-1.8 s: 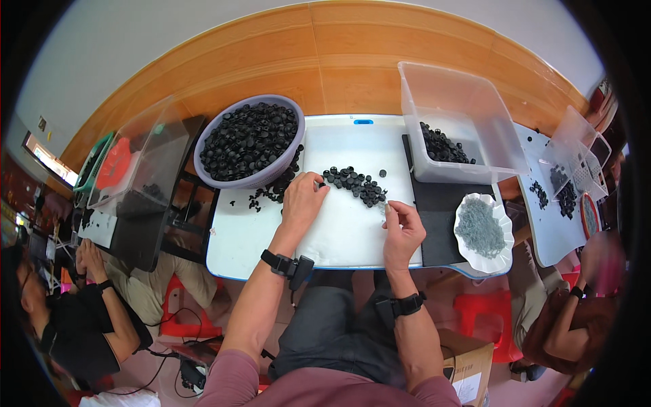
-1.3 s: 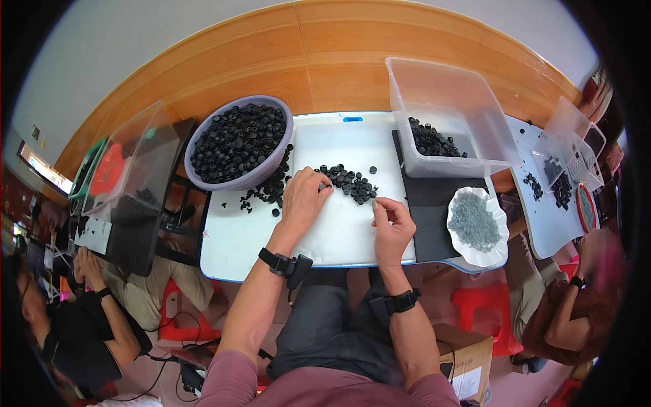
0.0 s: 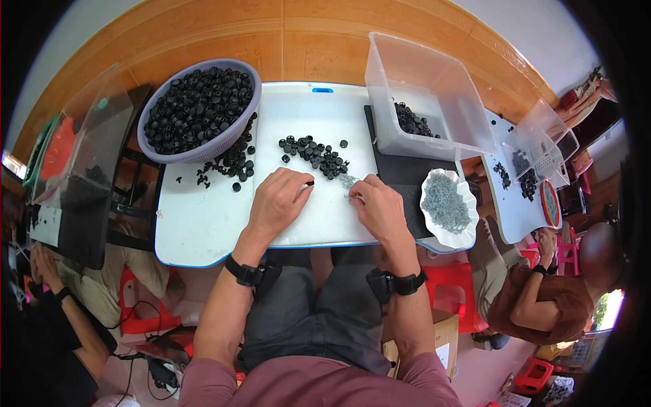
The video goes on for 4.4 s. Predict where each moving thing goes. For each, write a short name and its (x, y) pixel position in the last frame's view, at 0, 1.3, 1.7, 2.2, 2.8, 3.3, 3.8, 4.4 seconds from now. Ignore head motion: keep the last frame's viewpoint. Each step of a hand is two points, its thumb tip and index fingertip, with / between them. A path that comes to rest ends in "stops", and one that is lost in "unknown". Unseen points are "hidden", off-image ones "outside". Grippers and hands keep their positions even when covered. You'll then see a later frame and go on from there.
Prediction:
small black plastic cap: (310, 183) (311, 181) (310, 181) (309, 183) (309, 183) (310, 185) (311, 185) (287, 175)
thin metal pin: (355, 197) (317, 180) (315, 181) (314, 184) (314, 184) (313, 185) (315, 182) (317, 179)
left hand: (307, 189)/(308, 180) (309, 188)/(307, 177) (307, 188)/(305, 174) (308, 190)/(308, 176) (308, 189)/(308, 176) (307, 192)/(308, 180) (308, 192)/(308, 180) (285, 180)/(280, 166)
right hand: (356, 199)/(357, 197) (322, 179)/(322, 176) (317, 182)/(318, 179) (314, 186)/(314, 183) (314, 185)/(315, 186) (314, 188)/(315, 188) (316, 185)/(313, 176) (322, 182)/(322, 173)

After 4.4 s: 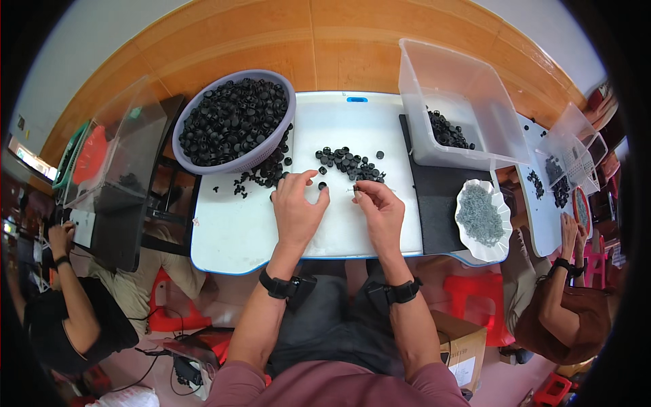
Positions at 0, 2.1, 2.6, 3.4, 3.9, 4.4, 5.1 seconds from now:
small black plastic cap: (322, 186) (341, 195) (338, 197) (332, 194) (333, 193) (310, 176) hidden
left hand: (321, 191)/(316, 177) (342, 202)/(338, 189) (340, 203)/(336, 192) (338, 198)/(338, 190) (338, 198)/(336, 191) (317, 179)/(313, 169) (326, 175)/(318, 166)
right hand: (357, 194)/(357, 184) (353, 197)/(350, 191) (348, 200)/(344, 196) (347, 200)/(342, 191) (348, 198)/(344, 188) (360, 195)/(359, 186) (389, 190)/(394, 181)

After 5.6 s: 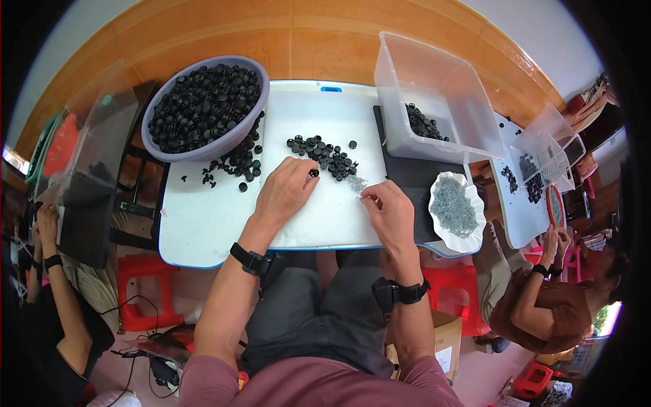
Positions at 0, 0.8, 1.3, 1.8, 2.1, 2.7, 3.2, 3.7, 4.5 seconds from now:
thin metal pin: (362, 197) (353, 172) (349, 173) (345, 176) (337, 181) (332, 185) (332, 186) hidden hidden
left hand: (314, 180)/(313, 167) (315, 182)/(314, 170) (326, 171)/(320, 161) (327, 170)/(320, 162) (329, 185)/(323, 174) (326, 192)/(326, 181) (327, 192)/(325, 181) (327, 193)/(323, 180) (330, 195)/(331, 184)
right hand: (365, 199)/(367, 196) (355, 175)/(355, 172) (352, 177)/(354, 173) (349, 179)/(350, 174) (343, 184)/(344, 177) (338, 187)/(339, 182) (337, 188)/(338, 183) (335, 191)/(334, 186) (338, 190)/(336, 180)

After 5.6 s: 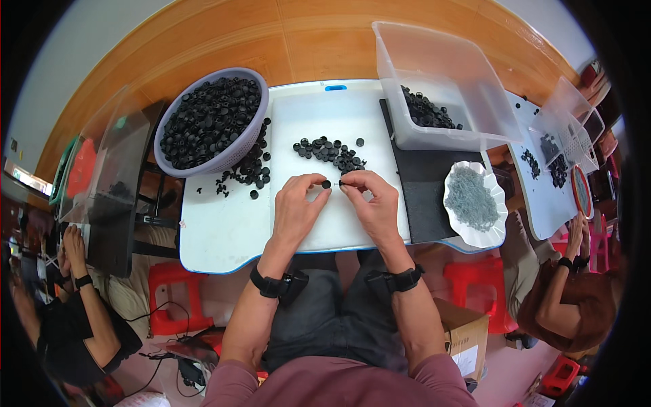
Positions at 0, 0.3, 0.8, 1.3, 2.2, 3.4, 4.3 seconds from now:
left hand: (327, 193)/(322, 180) (333, 194)/(328, 179) (334, 195)/(329, 181) (334, 195)/(329, 182) (333, 196)/(329, 186) (331, 191)/(330, 182) (246, 119)/(241, 101)
right hand: (346, 186)/(345, 178) (344, 187)/(343, 181) (340, 188)/(341, 182) (342, 189)/(340, 181) (344, 190)/(341, 184) (343, 189)/(340, 177) (367, 175)/(367, 166)

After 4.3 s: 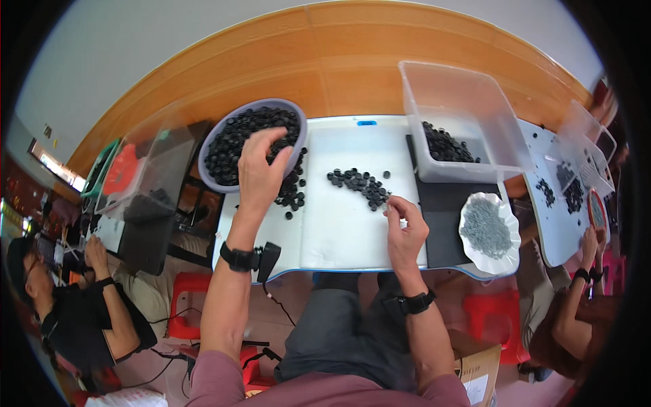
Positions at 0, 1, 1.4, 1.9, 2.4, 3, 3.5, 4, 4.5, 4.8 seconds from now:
small black plastic cap: hidden (361, 194) (359, 205) (362, 209) (367, 213) stops
thin metal pin: hidden hidden hidden hidden (388, 213) (374, 208) (371, 210) stops
left hand: (287, 150)/(283, 133) (361, 201)/(360, 193) (359, 213)/(357, 203) (363, 214)/(361, 206) (368, 219)/(367, 207) stops
right hand: (391, 206)/(391, 198) (396, 207)/(398, 201) (406, 207)/(408, 201) (394, 222)/(395, 220) (393, 216)/(394, 216) (378, 208)/(379, 204) (375, 212)/(377, 208) (372, 213)/(374, 211) stops

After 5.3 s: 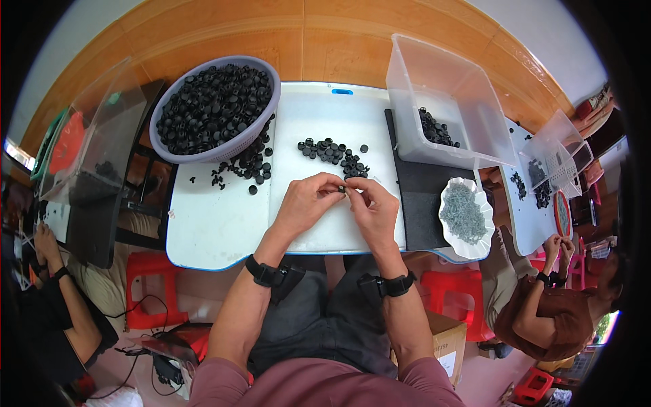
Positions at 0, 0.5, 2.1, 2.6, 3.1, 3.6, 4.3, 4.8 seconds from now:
small black plastic cap: hidden hidden hidden hidden hidden (299, 163) (329, 186) (334, 190)
left hand: (341, 196)/(340, 183) (338, 191)/(338, 185) (343, 192)/(345, 184) (335, 187)/(337, 177) (294, 144)/(307, 134) (288, 167)/(297, 154) (333, 194)/(330, 179) (334, 199)/(335, 184)

